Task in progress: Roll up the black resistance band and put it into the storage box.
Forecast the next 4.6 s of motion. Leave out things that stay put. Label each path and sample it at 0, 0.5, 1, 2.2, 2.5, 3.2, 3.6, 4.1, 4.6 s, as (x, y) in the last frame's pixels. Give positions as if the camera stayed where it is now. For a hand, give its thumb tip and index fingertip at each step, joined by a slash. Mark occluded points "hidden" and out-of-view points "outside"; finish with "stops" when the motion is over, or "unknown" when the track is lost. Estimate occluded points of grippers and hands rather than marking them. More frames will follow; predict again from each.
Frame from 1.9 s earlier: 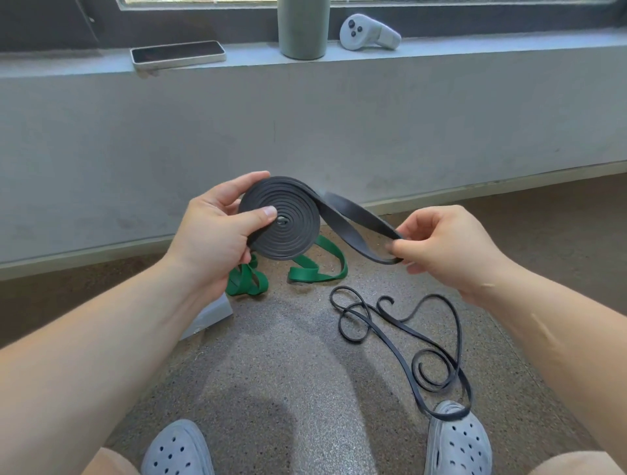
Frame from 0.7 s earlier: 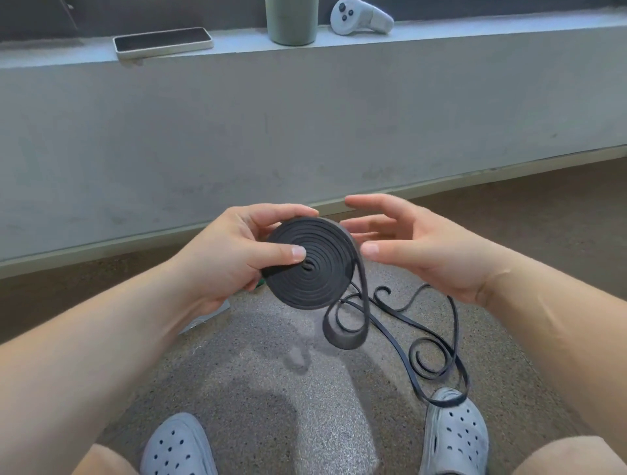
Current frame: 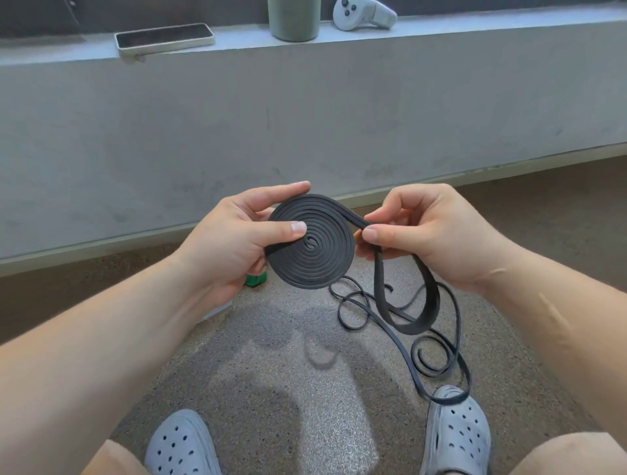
wide black resistance band: (311, 242) (307, 215) (350, 262) (324, 228) (312, 219) (245, 196) (227, 258) (232, 265) (249, 291)
clear hinged storage box with small white label: (218, 310) (218, 310) (218, 310) (218, 310) (218, 310) (218, 310) (218, 310) (177, 280) (194, 285)
left hand: (302, 226)/(310, 188) (292, 205)/(287, 177) (334, 246)/(330, 210) (312, 218)/(312, 186) (301, 212)/(292, 183) (231, 197)/(209, 183) (218, 258)/(203, 248) (199, 299)/(187, 279) (205, 315)/(194, 267)
right hand: (366, 238)/(377, 229) (342, 231)/(345, 189) (372, 245)/(349, 210) (369, 200)/(385, 212) (353, 215)/(351, 199) (263, 179)/(284, 160) (244, 239)/(251, 231) (245, 251)/(250, 243) (260, 278)/(263, 272)

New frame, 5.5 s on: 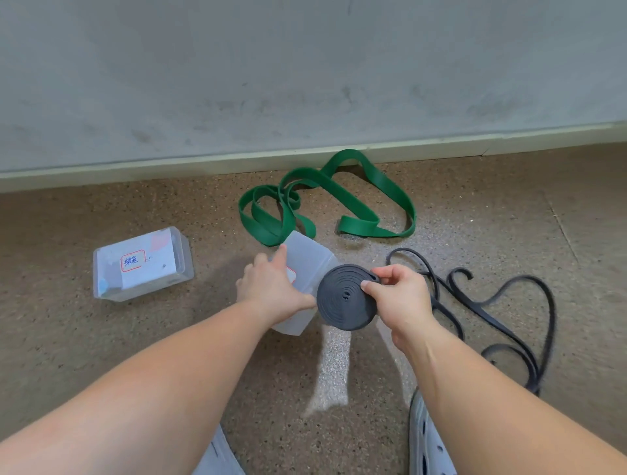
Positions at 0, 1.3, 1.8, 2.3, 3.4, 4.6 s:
wide black resistance band: (347, 296) (361, 316) (345, 318) (329, 323) (296, 292) (298, 293)
clear hinged storage box with small white label: (299, 279) (316, 295) (306, 299) (314, 299) (292, 283) (292, 291)
left hand: (314, 299)/(282, 246) (309, 315)/(314, 271) (287, 275)/(307, 258) (312, 323)/(312, 279) (322, 329)/(298, 283) (271, 315)/(263, 298)
right hand: (361, 282)/(369, 274) (377, 295)/(385, 284) (367, 286)/(373, 277) (348, 294)/(355, 288) (332, 280)/(340, 278) (344, 287)/(344, 292)

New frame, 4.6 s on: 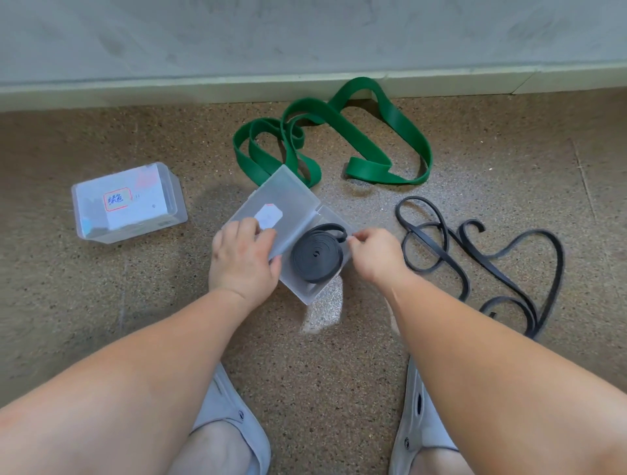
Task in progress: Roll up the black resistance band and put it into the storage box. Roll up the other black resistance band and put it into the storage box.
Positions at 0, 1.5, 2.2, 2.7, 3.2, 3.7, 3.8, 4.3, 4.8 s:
thin black resistance band: (487, 266) (485, 269) (441, 269) (415, 283) (469, 321) (435, 327) (433, 318) (409, 327) (437, 314)
clear hinged storage box with small white label: (297, 237) (224, 191) stops
left hand: (272, 261)/(264, 244) (368, 265)/(358, 240) (372, 273)/(363, 253) (391, 144)/(396, 154) unknown
right hand: (351, 235)/(351, 240) (375, 273)/(385, 250) (443, 271)/(453, 258) (387, 200)/(368, 169) unknown

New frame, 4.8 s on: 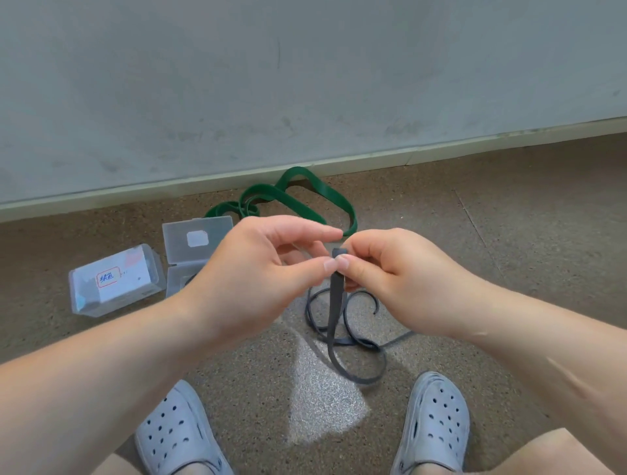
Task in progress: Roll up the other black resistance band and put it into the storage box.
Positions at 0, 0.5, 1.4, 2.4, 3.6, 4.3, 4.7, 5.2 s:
thin black resistance band: (336, 309) (340, 322) (352, 311) (358, 319) (364, 323) (358, 308) (326, 303) (347, 298)
left hand: (338, 267)/(342, 242) (330, 281)/(330, 258) (330, 251)/(327, 253) (341, 275)/(337, 258) (333, 267)/(318, 262) (331, 237)/(326, 234) (329, 225)/(324, 228) (332, 239)/(335, 245)
right hand: (338, 259)/(362, 283) (330, 272)/(329, 284) (340, 258)/(343, 262) (340, 270)/(345, 269) (335, 277)/(343, 268) (336, 245)/(347, 234) (331, 250)/(340, 235) (343, 235)/(347, 223)

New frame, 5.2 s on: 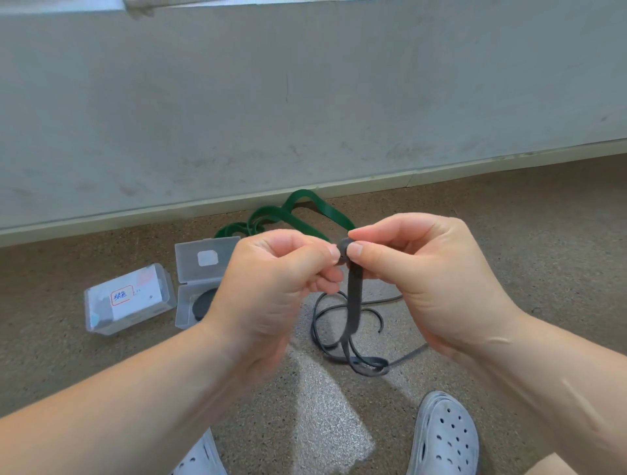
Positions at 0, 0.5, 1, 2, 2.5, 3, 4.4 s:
thin black resistance band: (353, 309) (369, 309) (345, 310) (361, 309) (360, 310) (373, 306) (386, 306)
left hand: (338, 256)/(341, 261) (346, 264)/(350, 246) (344, 249)/(339, 237) (336, 243)/(329, 240) (344, 251)/(338, 255) (345, 254)/(346, 236) (344, 244)/(347, 227)
right hand: (348, 253)/(352, 241) (351, 256)/(360, 250) (349, 256)/(347, 243) (350, 252)/(348, 248) (347, 256)/(355, 245) (353, 254)/(361, 247) (362, 241)/(368, 243)

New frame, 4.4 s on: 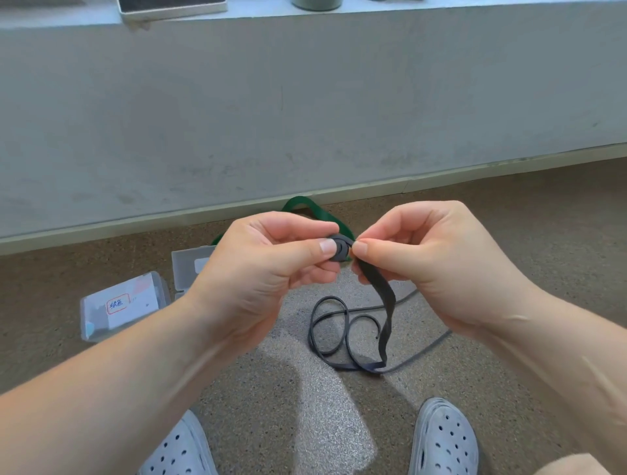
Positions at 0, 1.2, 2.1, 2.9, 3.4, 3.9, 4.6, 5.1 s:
thin black resistance band: (377, 313) (349, 307) (340, 308) (343, 310) (372, 313) (352, 306) (363, 307) (354, 303)
left hand: (335, 251)/(338, 235) (332, 233)/(333, 213) (329, 233)/(327, 214) (337, 238)/(330, 228) (339, 253)/(340, 235) (328, 233)/(330, 218) (336, 251)/(351, 230) (328, 233)/(331, 214)
right hand: (354, 248)/(360, 251) (335, 256)/(342, 256) (342, 241)/(350, 236) (343, 246)/(351, 246) (347, 253)/(353, 251) (343, 248)/(347, 239) (344, 250)/(357, 242) (343, 252)/(355, 248)

